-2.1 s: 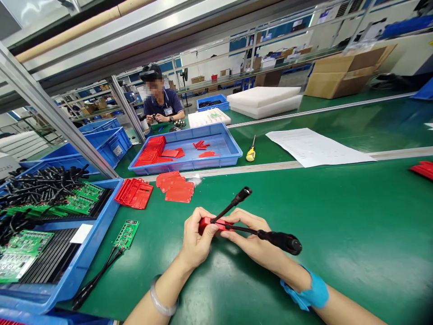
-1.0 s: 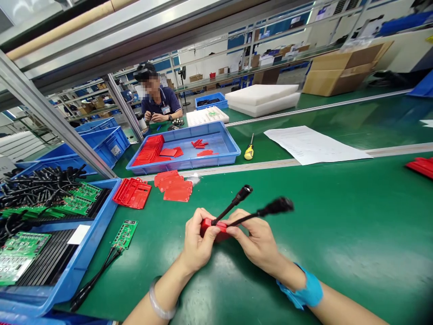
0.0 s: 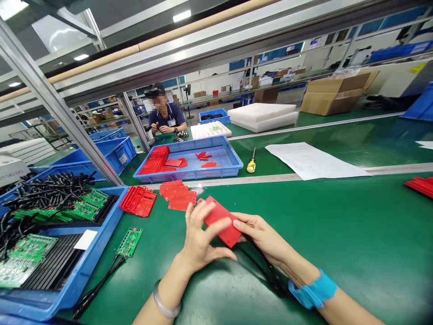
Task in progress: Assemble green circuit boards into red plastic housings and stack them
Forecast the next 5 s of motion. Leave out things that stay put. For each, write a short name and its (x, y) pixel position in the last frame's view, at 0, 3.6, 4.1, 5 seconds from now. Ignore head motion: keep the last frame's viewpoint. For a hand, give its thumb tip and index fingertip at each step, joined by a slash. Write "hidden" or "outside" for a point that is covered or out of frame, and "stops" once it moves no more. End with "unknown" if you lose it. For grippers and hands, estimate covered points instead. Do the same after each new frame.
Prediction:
green circuit board with black cables: (129, 242) hidden hidden (213, 204)
red plastic housing shell: hidden hidden (141, 210) (186, 210)
right hand: (232, 221)/(220, 216) outside unknown

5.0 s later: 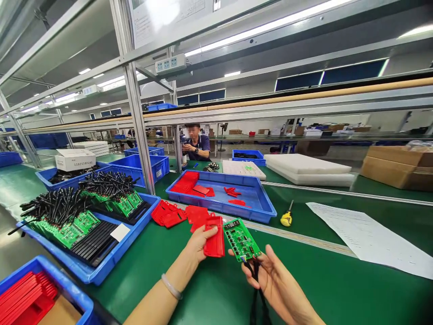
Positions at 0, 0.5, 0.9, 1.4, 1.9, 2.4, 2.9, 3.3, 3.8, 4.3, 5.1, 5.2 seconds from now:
green circuit board with black cables: (241, 241) (232, 258) (228, 263) (231, 267) (226, 265) (220, 260) (220, 260) (216, 255) (214, 255) (213, 252) (219, 259) (215, 254)
red plastic housing shell: (214, 237) (224, 254) (224, 257) (230, 262) (226, 263) (221, 258) (221, 257) (216, 253) (215, 252) (213, 250) (218, 253) (216, 251)
left hand: (219, 228)/(219, 227) (227, 248)/(227, 239) (227, 247)/(226, 239) (235, 254)/(228, 235) (231, 255)/(228, 238) (225, 249)/(221, 236) (225, 248)/(221, 235) (217, 239)/(213, 230) (214, 239)/(213, 233) (213, 238)/(209, 226) (220, 245)/(217, 230) (216, 241)/(213, 227)
right hand: (260, 246)/(240, 251) (236, 278)/(233, 254) (230, 284)/(226, 261) (237, 272)/(240, 293) (244, 270)/(248, 280) (257, 265)/(257, 240) (264, 260)/(258, 243) (237, 278)/(236, 279) (227, 277)/(228, 295) (224, 271)/(224, 293) (222, 272)/(222, 296) (222, 279)/(220, 294)

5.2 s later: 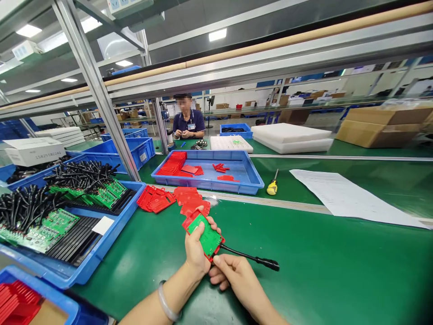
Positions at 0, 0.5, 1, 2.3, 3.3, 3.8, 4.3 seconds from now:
green circuit board with black cables: (205, 236) (204, 236) (205, 237) (210, 238) (231, 226) (236, 232) (233, 232)
red plastic housing shell: (204, 236) (204, 235) (204, 236) (210, 236) (231, 226) (236, 232) (233, 232)
left hand: (205, 223)/(201, 209) (204, 223)/(200, 209) (204, 223)/(200, 210) (212, 227)/(211, 210) (237, 243)/(234, 230) (239, 247)/(234, 236) (240, 248)/(236, 238)
right hand: (213, 259)/(212, 271) (229, 252)/(223, 247) (228, 252)/(226, 256) (223, 248)/(220, 249) (235, 237)/(235, 236) (234, 237)/(231, 226) (235, 237)/(226, 229)

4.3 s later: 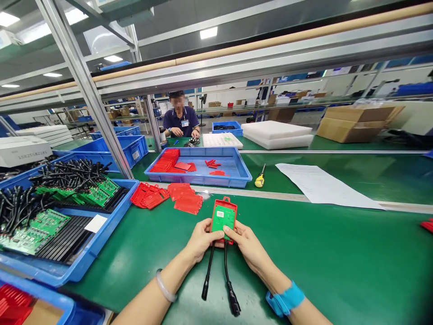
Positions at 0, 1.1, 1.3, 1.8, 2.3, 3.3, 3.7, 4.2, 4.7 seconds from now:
green circuit board with black cables: (223, 221) (205, 211) (202, 209) (191, 201) (192, 204) hidden hidden hidden hidden
red plastic housing shell: (223, 221) (205, 211) (202, 209) (192, 202) (194, 205) (231, 230) (230, 229) (230, 232) (219, 242)
flat red plastic cover: hidden hidden hidden hidden hidden (232, 228) (230, 228) (229, 230) (218, 243)
left hand: (229, 235)/(226, 227) (212, 218)/(215, 217) (209, 217)/(212, 215) (195, 207)/(197, 206) (197, 218)/(196, 210) (242, 254)/(234, 221) (233, 237)/(234, 221) (227, 241)/(221, 221) unknown
right hand: (225, 225)/(217, 220) (205, 228)/(206, 213) (200, 227)/(202, 214) (190, 202)/(189, 203) (200, 194)/(203, 197) (237, 223)/(239, 206) (237, 223)/(239, 206) (236, 218)/(234, 222) (221, 227)/(221, 242)

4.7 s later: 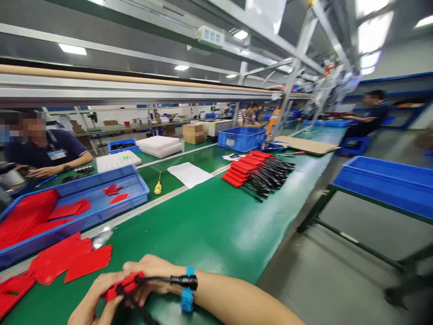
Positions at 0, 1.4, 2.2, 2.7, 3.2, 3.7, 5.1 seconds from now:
right hand: (123, 266)/(127, 284) (129, 264)/(131, 271) (129, 272)/(128, 278) (123, 283)/(123, 272) (115, 288)/(124, 284) (114, 305)/(119, 278) (128, 273)/(131, 282)

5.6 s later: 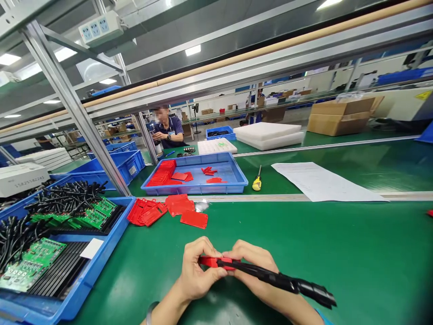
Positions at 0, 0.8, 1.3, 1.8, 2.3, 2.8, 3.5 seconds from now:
red plastic housing shell: (218, 263) (220, 261) (221, 266) (222, 262) (206, 251) (209, 249) (221, 240)
flat red plastic cover: (217, 265) (220, 264) (221, 269) (222, 265) (206, 248) (208, 247) (221, 236)
left hand: (226, 272)/(217, 264) (238, 270)/(230, 260) (237, 268)/(225, 265) (227, 269)/(219, 262) (216, 272)/(229, 271) (204, 236)/(208, 225) (205, 230)/(206, 221)
right hand: (228, 268)/(225, 266) (234, 259)/(234, 269) (232, 256)/(230, 261) (227, 266)/(226, 264) (238, 247)/(224, 253) (223, 257)/(221, 255) (230, 259)/(228, 229)

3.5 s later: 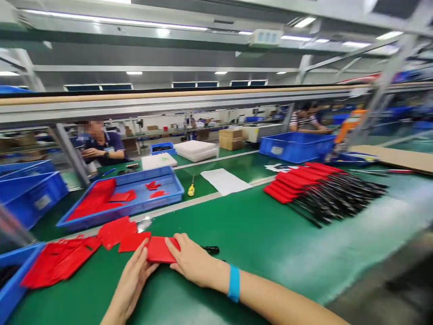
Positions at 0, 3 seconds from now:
left hand: (145, 248)/(148, 239) outside
right hand: (171, 267)/(167, 239) (175, 277)/(168, 265)

